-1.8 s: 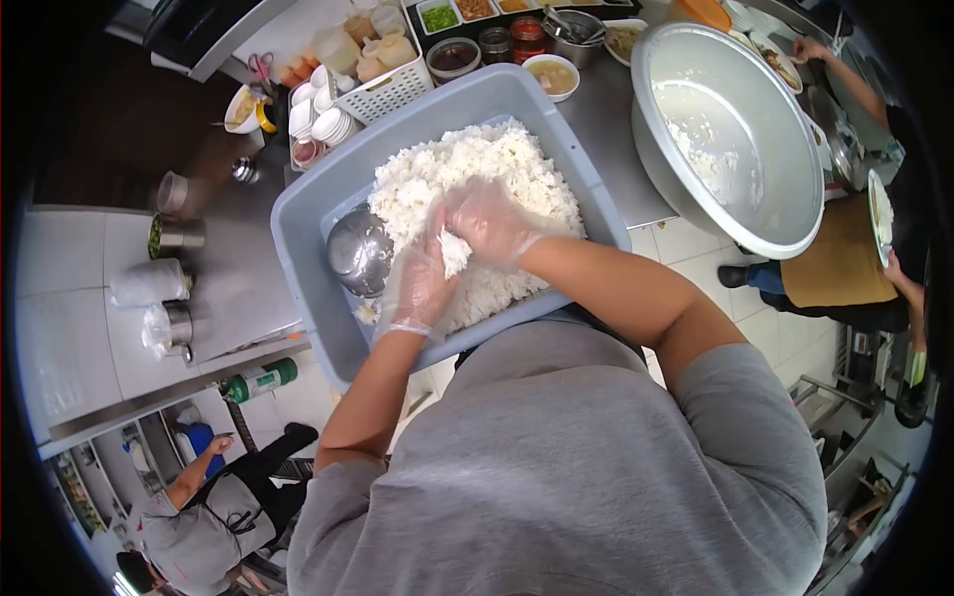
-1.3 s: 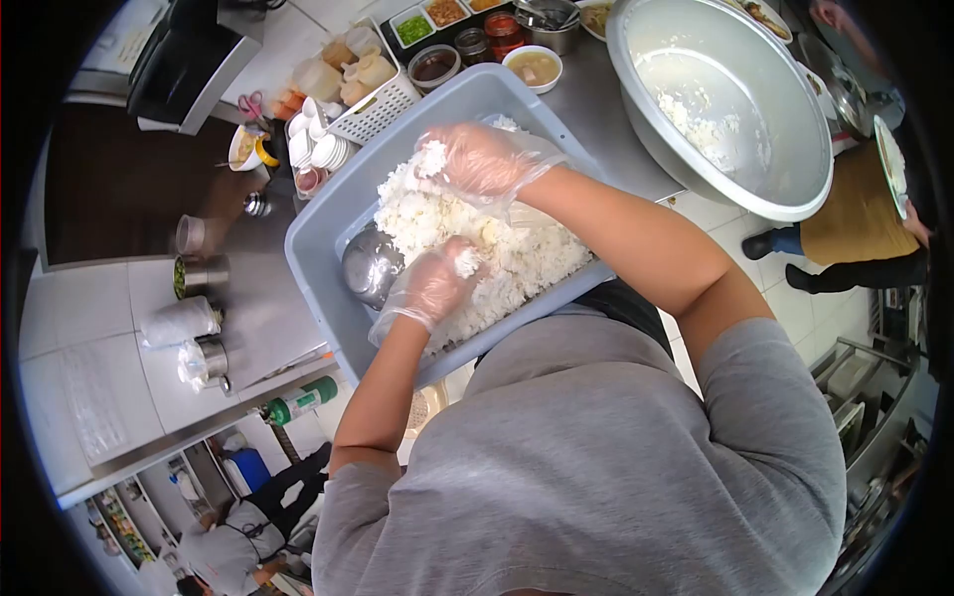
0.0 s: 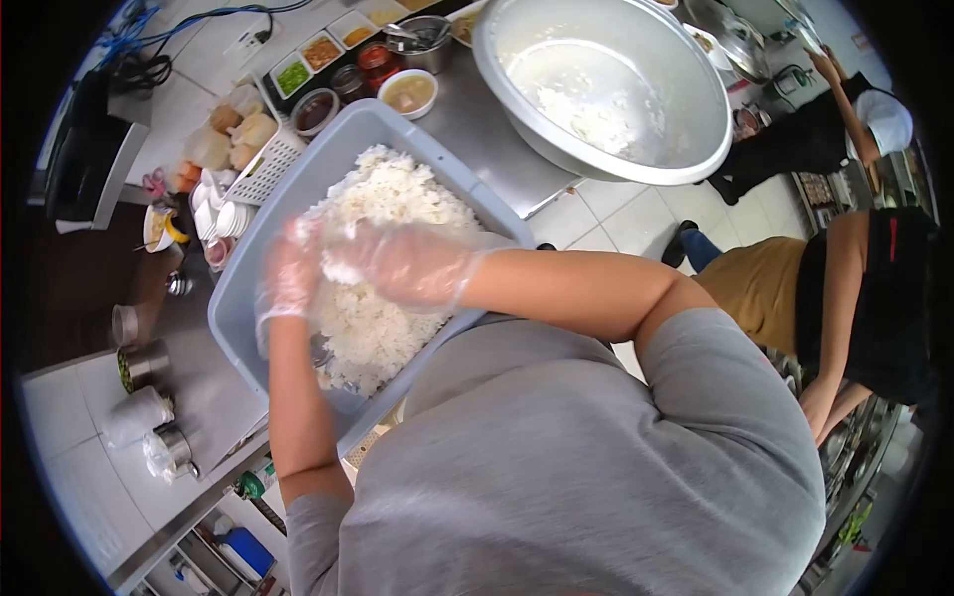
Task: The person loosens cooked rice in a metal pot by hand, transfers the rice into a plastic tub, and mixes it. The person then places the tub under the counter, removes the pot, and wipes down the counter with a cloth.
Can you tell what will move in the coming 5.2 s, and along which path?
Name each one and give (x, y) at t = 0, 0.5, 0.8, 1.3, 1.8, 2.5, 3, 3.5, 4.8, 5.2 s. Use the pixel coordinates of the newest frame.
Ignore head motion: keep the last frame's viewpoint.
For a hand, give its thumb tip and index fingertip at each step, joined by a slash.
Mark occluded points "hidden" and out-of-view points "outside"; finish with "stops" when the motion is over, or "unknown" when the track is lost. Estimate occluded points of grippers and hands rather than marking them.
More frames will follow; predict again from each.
cooked white rice: (388, 268) (364, 257) (368, 275) (368, 275) (368, 275) (368, 275) (368, 275) (377, 265) (388, 252) (388, 252)
left hand: (318, 225)/(298, 222) (293, 268)/(273, 249) (421, 114)/(409, 112) (561, 77)/(556, 81) (558, 76)/(547, 82) (572, 74)/(556, 76) (383, 152)/(356, 124) (346, 264)/(342, 243) (440, 113)/(442, 111) (604, 112)/(604, 108)
right hand: (365, 264)/(352, 252) (415, 271)/(368, 270) (594, 70)/(589, 61) (579, 93)/(563, 81) (581, 163)/(577, 167) (608, 84)/(599, 101) (371, 177)/(349, 147) (381, 289)/(365, 297) (623, 57)/(619, 51) (650, 137)/(633, 141)

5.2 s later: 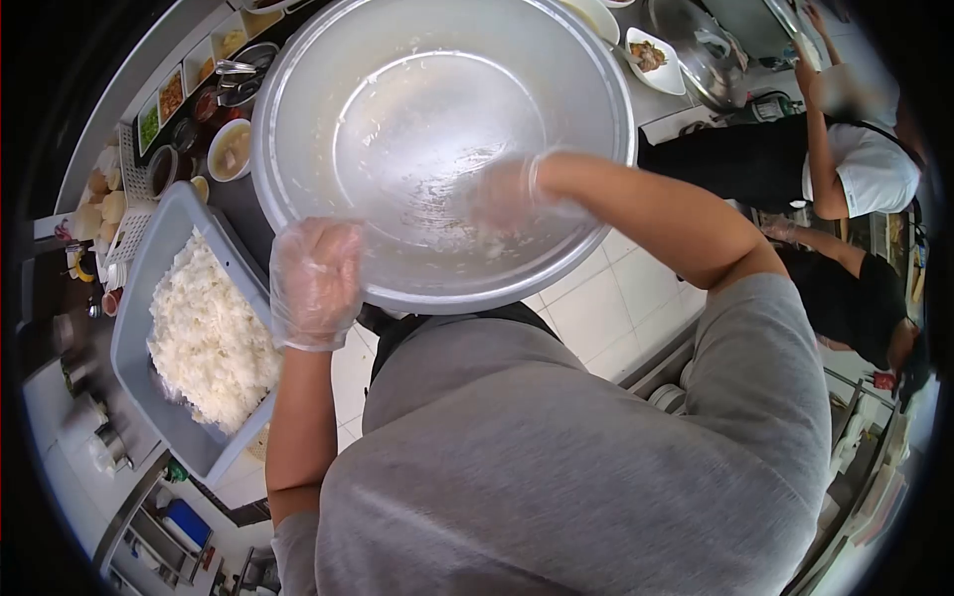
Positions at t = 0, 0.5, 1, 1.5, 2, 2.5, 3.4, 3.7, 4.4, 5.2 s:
large metal pot: (443, 146) (451, 148) (444, 140) (433, 138) (446, 119) stops
cooked white rice: (209, 335) (209, 335) (209, 335) (209, 335) (209, 335) (202, 347) (220, 352) (220, 352) (220, 352) (214, 343)
left hand: (353, 239)/(357, 229) (357, 238)/(358, 227) (352, 237)/(352, 229) (345, 249)/(347, 233) (143, 342)/(143, 337) (193, 346)/(189, 330) (113, 384)/(116, 354) (135, 365)/(138, 346) (141, 405)/(127, 399) (155, 404)/(162, 411)
right hand: (499, 205)/(481, 204) (491, 222)/(482, 206) (390, 75)/(397, 71) (443, 261)/(446, 261) (226, 228)/(229, 230) (198, 358)/(192, 311) (181, 427)/(149, 382) (161, 420)/(154, 401) (152, 385)/(153, 384) (282, 327)/(278, 301)

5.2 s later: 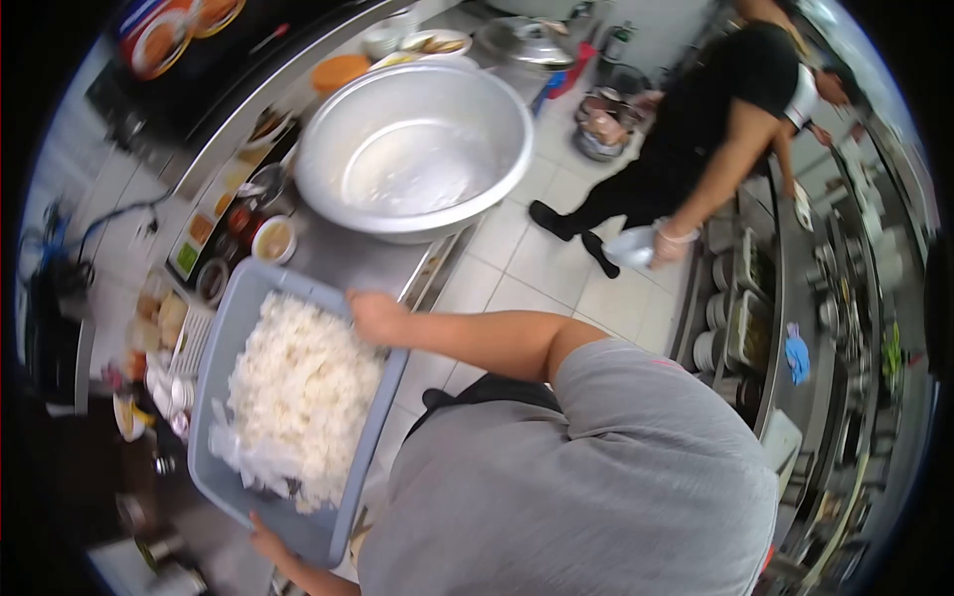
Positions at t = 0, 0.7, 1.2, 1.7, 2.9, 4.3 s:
gray-blue plastic tub: (295, 405) (475, 450) (587, 365) (687, 248) (744, 166) (766, 181)
cooked white rice: (303, 395) (509, 440) (619, 361) (705, 252) (752, 173) (767, 193)
left hand: (251, 508)/(263, 525) (385, 539)/(379, 551) (435, 412)/(422, 421) (601, 192)/(580, 209) (705, 121)/(698, 124) (698, 185)/(691, 185)
right hand: (365, 320)/(355, 305) (568, 383)/(558, 374) (675, 345)/(668, 336) (728, 285)/(725, 279) (753, 220)/(757, 224) (753, 193)/(748, 190)

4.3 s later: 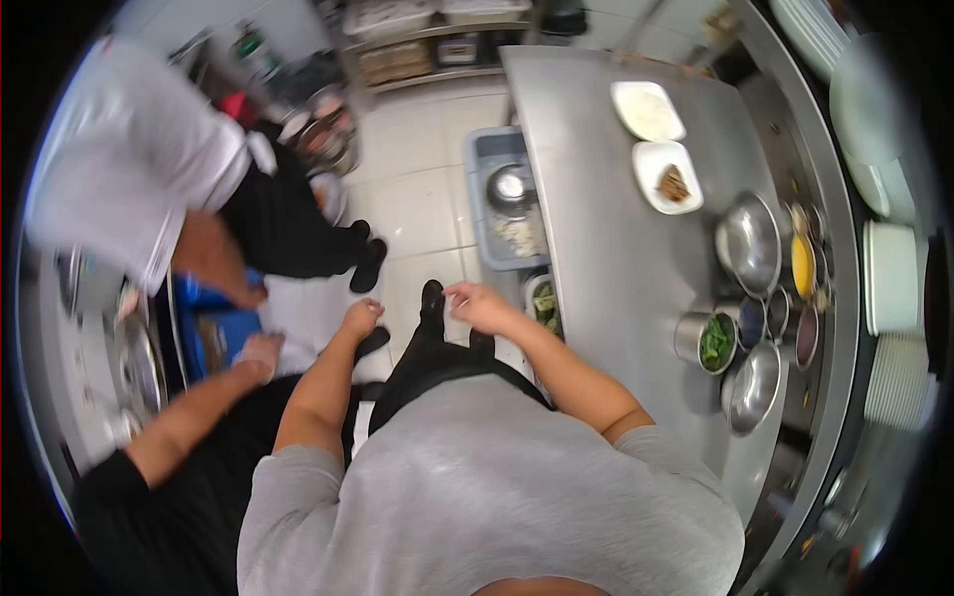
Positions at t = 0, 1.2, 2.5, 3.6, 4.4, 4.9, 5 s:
large metal pot: (217, 566) (217, 566) outside (354, 572) hidden hidden hidden
round steel pot lid: (141, 361) (141, 361) (141, 361) (141, 361) (145, 355) (164, 372) (164, 372)
right hand: (453, 315)/(447, 296) outside outside (161, 478)/(158, 472) (129, 356)/(121, 350) (131, 304)/(132, 291) (121, 319)/(121, 304)

